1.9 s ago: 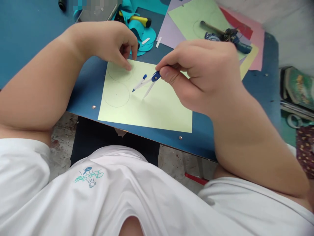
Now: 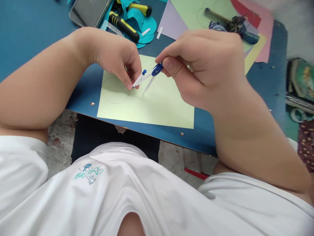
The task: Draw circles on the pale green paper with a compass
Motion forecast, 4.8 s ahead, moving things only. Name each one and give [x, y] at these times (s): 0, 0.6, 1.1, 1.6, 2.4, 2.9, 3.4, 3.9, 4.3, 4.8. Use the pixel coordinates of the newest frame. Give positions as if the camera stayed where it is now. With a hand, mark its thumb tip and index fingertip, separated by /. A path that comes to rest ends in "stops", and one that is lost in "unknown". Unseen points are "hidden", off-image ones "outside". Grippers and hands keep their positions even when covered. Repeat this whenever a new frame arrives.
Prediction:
white and blue drawing compass: [149, 77] [144, 88] [143, 77] [158, 77] [138, 95] [146, 76] [145, 78] [150, 82] [166, 66] [178, 56]
left hand: [131, 88]/[132, 89] [141, 83]/[138, 74] [131, 65]/[132, 60] [131, 65]/[131, 61] [136, 68]/[131, 61] [131, 67]/[132, 62] [133, 73]/[132, 60] [129, 66]/[130, 59] [130, 64]/[130, 60] [146, 70]/[153, 62]
right hand: [160, 62]/[152, 72] [149, 69]/[143, 82] [149, 57]/[145, 67] [168, 63]/[172, 74] [129, 77]/[145, 91] [143, 47]/[161, 71] [144, 57]/[150, 72] [156, 76]/[174, 92] [174, 41]/[199, 62] [187, 34]/[208, 47]

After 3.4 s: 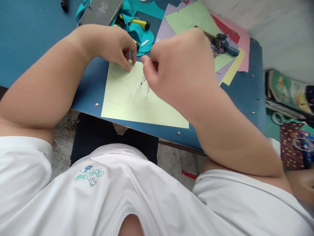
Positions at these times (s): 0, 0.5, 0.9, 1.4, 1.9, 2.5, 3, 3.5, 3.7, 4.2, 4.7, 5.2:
white and blue drawing compass: [146, 82] [151, 85] [164, 72] [174, 64] [180, 58] [179, 59] [178, 59] [181, 57] [179, 58] [179, 58] [180, 61] [176, 61]
left hand: [134, 77]/[132, 66] [130, 71]/[131, 65] [131, 69]/[130, 65] [146, 75]/[152, 68] [157, 79]/[159, 74] [159, 83]/[159, 79] [159, 84]/[158, 79] [161, 83]/[159, 81] [162, 83]/[160, 80] [160, 85]/[160, 81] [163, 82]/[158, 83] [149, 83]/[157, 68]
right hand: [145, 63]/[151, 76] [157, 79]/[173, 95] [172, 50]/[193, 69] [182, 45]/[200, 57] [187, 43]/[201, 49] [187, 46]/[197, 51] [185, 42]/[192, 50] [196, 34]/[192, 53] [196, 32]/[185, 50] [193, 39]/[181, 46] [197, 38]/[181, 50] [188, 41]/[174, 50]

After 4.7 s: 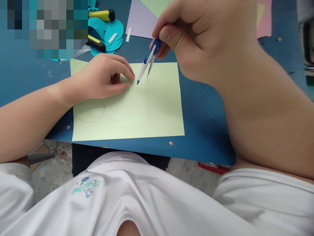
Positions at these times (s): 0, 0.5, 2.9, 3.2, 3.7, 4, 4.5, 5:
white and blue drawing compass: [149, 60] [145, 61] hidden [167, 58] [154, 55] [147, 54] [152, 71] [143, 61]
left hand: [136, 89]/[136, 88] [127, 89]/[136, 68] [124, 90]/[136, 61] [125, 90]/[136, 61] [124, 90]/[136, 62] [123, 88]/[138, 54] stops
right hand: [160, 27]/[147, 45] [150, 34]/[141, 47] unknown

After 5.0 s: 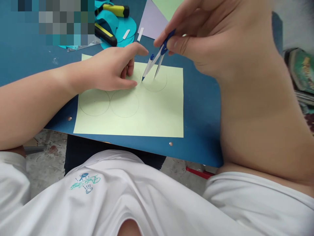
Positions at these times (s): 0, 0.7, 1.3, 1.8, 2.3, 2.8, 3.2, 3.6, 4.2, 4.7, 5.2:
white and blue drawing compass: [156, 59] [175, 68] [177, 61] [166, 55] [163, 73] [155, 67] [161, 62] [163, 57] [168, 51] [159, 59] [161, 51]
left hand: [127, 86]/[145, 53] [129, 85]/[143, 54] [130, 86]/[143, 58] [129, 84]/[143, 55] [130, 79]/[140, 51] stops
right hand: [153, 50]/[154, 40] [167, 57]/[182, 48] [182, 44]/[178, 39] [165, 41]/[162, 37] [175, 61]/[165, 66] [144, 66]/[148, 53] [160, 44]/[155, 43] [167, 36]/[158, 37] [176, 31]/[171, 24] [166, 41]/[161, 39] [164, 32]/[165, 29]

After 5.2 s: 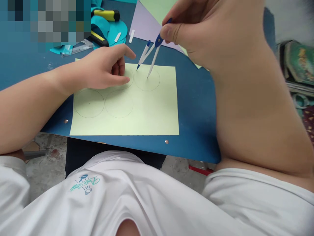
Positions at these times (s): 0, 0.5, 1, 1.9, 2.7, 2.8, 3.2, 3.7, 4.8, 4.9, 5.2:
white and blue drawing compass: [152, 52] [166, 60] [155, 77] [152, 64] [164, 86] [164, 87] [163, 87] [161, 86] [141, 94] [142, 104] [163, 106]
left hand: [124, 82]/[133, 59] [123, 82]/[133, 59] [124, 83]/[134, 59] [130, 86]/[135, 74] [134, 90]/[141, 82] [133, 95]/[143, 87] [135, 101]/[146, 95] [132, 103]/[145, 93] [134, 83]/[139, 68] [133, 82]/[138, 70] [131, 83]/[133, 76]
right hand: [152, 34]/[153, 31] [177, 56]/[188, 49] [148, 64]/[177, 61] [153, 25]/[188, 44] [186, 56]/[201, 86] [185, 58]/[198, 88] [185, 57]/[189, 90] [164, 65]/[182, 90] [137, 82]/[165, 92] [142, 100]/[175, 104] [166, 100]/[186, 106]

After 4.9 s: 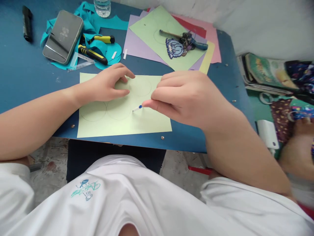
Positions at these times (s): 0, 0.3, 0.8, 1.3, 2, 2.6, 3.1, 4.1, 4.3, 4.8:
white and blue drawing compass: [140, 107] [156, 108] [151, 100] [146, 93] [157, 98] [139, 100] [146, 90] [137, 103] [152, 110] [145, 90]
left hand: [130, 90]/[133, 80] [128, 91]/[130, 85] [130, 91]/[131, 85] [128, 96]/[132, 85] [125, 95]/[131, 85] [124, 83]/[125, 69] [125, 76]/[122, 63] [124, 78]/[123, 66] [125, 81]/[124, 68] [129, 86]/[130, 81]
right hand: [140, 103]/[165, 105] [158, 103]/[174, 106] unknown

